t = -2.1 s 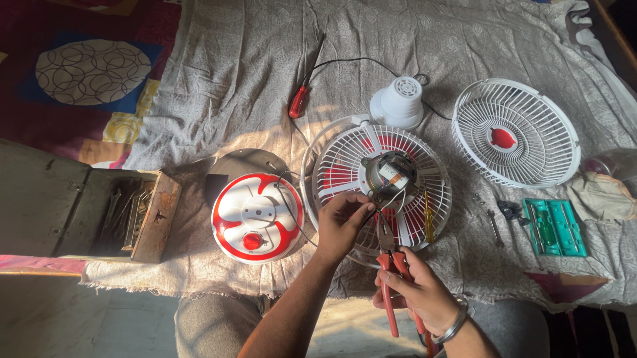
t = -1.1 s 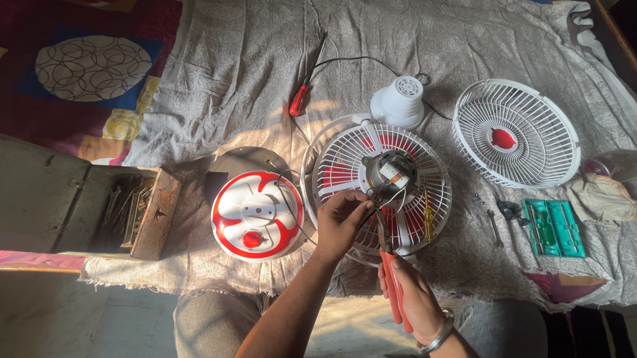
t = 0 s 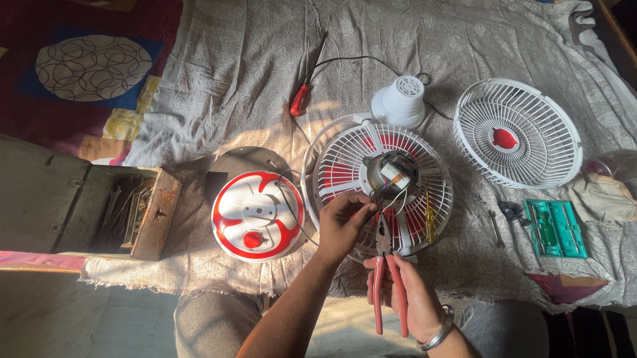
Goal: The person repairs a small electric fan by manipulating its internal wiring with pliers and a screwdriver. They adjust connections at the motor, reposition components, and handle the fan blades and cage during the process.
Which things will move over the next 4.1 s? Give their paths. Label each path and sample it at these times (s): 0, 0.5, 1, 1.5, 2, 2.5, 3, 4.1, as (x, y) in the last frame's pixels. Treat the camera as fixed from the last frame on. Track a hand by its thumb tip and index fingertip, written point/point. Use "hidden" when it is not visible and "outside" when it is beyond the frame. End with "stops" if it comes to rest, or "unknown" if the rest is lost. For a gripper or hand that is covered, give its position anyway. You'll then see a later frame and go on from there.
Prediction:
right hand: (398, 255)/(367, 264) (375, 274)/(373, 278) (385, 270)/(375, 262) (384, 279)/(379, 264) (384, 277)/(378, 262) (386, 275)/(380, 261) (400, 259)/(369, 261) (397, 261)/(366, 266)

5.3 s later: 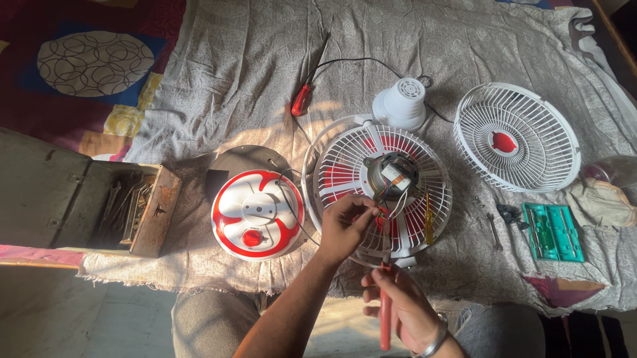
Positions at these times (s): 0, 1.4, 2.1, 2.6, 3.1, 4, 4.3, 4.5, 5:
red-handled pliers: (385, 275) (394, 277) (396, 277) (392, 276) (392, 277) (464, 257) (465, 250) (459, 249) (456, 254)
left hand: (375, 211)/(373, 206) (386, 210)/(389, 197) (373, 204)/(374, 199) (372, 207)/(368, 197) (370, 207)/(371, 203) (365, 221)/(363, 213) (367, 233)/(363, 220) (384, 232)/(370, 215) (390, 232)/(388, 233)
right hand: (379, 272)/(373, 271) (381, 281)/(381, 280) (396, 279)/(380, 275) (402, 268)/(373, 267) (400, 271)/(373, 270) (476, 251)/(453, 243) (476, 247)/(453, 237) (471, 246)/(447, 237) (469, 248)/(446, 242)

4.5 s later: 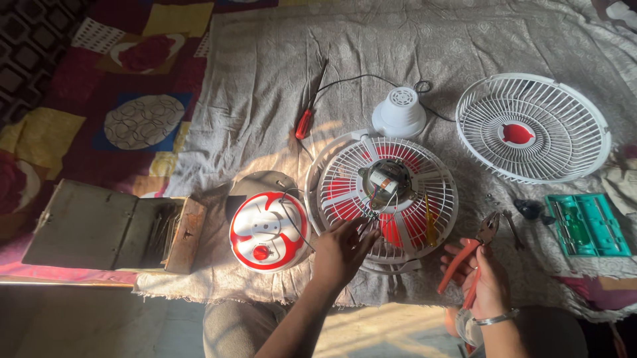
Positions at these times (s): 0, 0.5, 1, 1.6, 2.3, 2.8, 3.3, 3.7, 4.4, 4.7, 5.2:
left hand: (376, 235)/(365, 221) (384, 235)/(383, 236) (356, 203)/(354, 206) (361, 221)/(357, 223) (352, 230)/(349, 233) (378, 212)/(357, 194) (364, 227)/(358, 215) (366, 236)/(358, 224) (360, 250)/(365, 236) (360, 250)/(364, 239) (359, 251)/(363, 241)

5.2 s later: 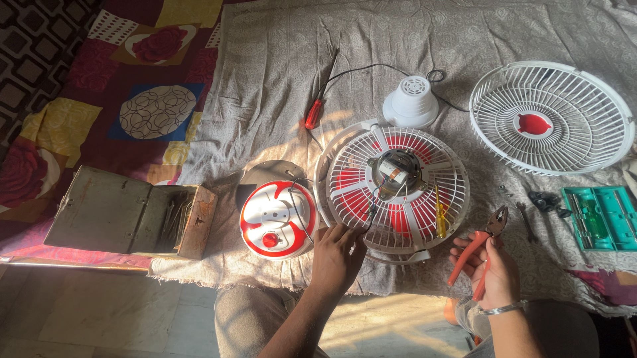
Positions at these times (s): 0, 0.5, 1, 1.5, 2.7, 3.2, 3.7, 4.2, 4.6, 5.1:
red-handled pliers: (485, 246) (483, 245) (469, 236) stops
left hand: (361, 239)/(365, 230) (361, 239)/(366, 228) (364, 235)/(365, 228) (361, 233)/(360, 220) (359, 226)/(356, 216) (360, 224)/(357, 217) (361, 225)/(359, 217) (369, 236)/(368, 226) (374, 239)/(372, 226) (369, 227)/(366, 217)
right hand: (494, 240)/(473, 236) (492, 239)/(473, 236) (477, 238)/(491, 224) (400, 211)/(397, 205) (401, 218)/(399, 209) (401, 216)/(399, 209) (402, 216)/(398, 206) (393, 220)/(397, 208) (395, 224)/(399, 204) (392, 226)/(395, 211)

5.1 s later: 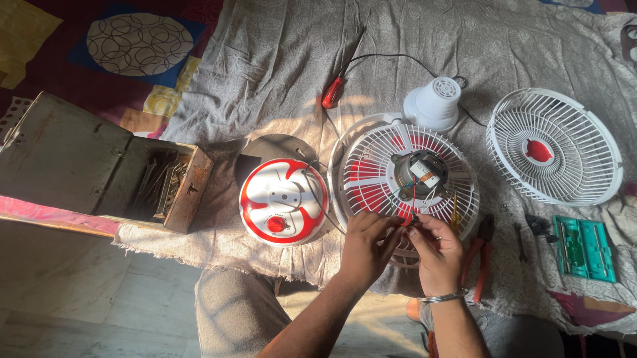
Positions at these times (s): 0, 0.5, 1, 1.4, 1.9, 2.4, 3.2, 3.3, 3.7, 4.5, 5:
black electrical wire: (403, 226) (402, 227) (401, 233) (403, 230) (399, 217) (394, 211) (397, 213) (398, 214) (398, 213) (397, 221) (402, 215)
left hand: (401, 231)/(400, 220) (396, 227)/(397, 218) (398, 225)/(393, 224) (395, 223)/(390, 223) (398, 226)/(393, 221) (391, 218)/(388, 215) (392, 222)/(389, 216) (392, 222)/(389, 215) (392, 221)/(389, 214) (397, 228)/(395, 217) (398, 225)/(396, 217)
right hand: (412, 231)/(417, 216) (414, 233)/(421, 220) (416, 231)/(420, 215) (416, 230)/(419, 214) (409, 222)/(417, 217) (404, 212)/(406, 202) (408, 215)/(411, 210) (408, 215)/(413, 210) (409, 217)/(411, 205) (409, 224)/(408, 206) (416, 218)/(412, 207)

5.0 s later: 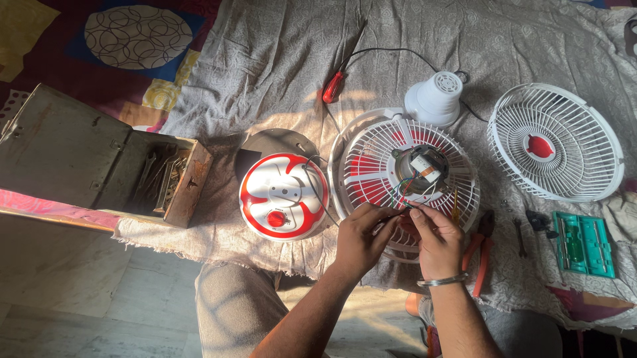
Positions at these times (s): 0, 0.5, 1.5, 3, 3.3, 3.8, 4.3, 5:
left hand: (398, 221)/(397, 213) (394, 216)/(392, 210) (386, 210)/(385, 213) (391, 215)/(391, 208) (392, 217)/(392, 210) (398, 219)/(399, 213) (397, 217)/(397, 210) (390, 222)/(396, 209)
right hand: (416, 213)/(412, 203) (419, 212)/(411, 205) (414, 214)/(414, 201) (414, 209)/(412, 197) (409, 212)/(410, 202) (408, 217)/(418, 212) (401, 224)/(406, 216) (413, 227)/(417, 219)

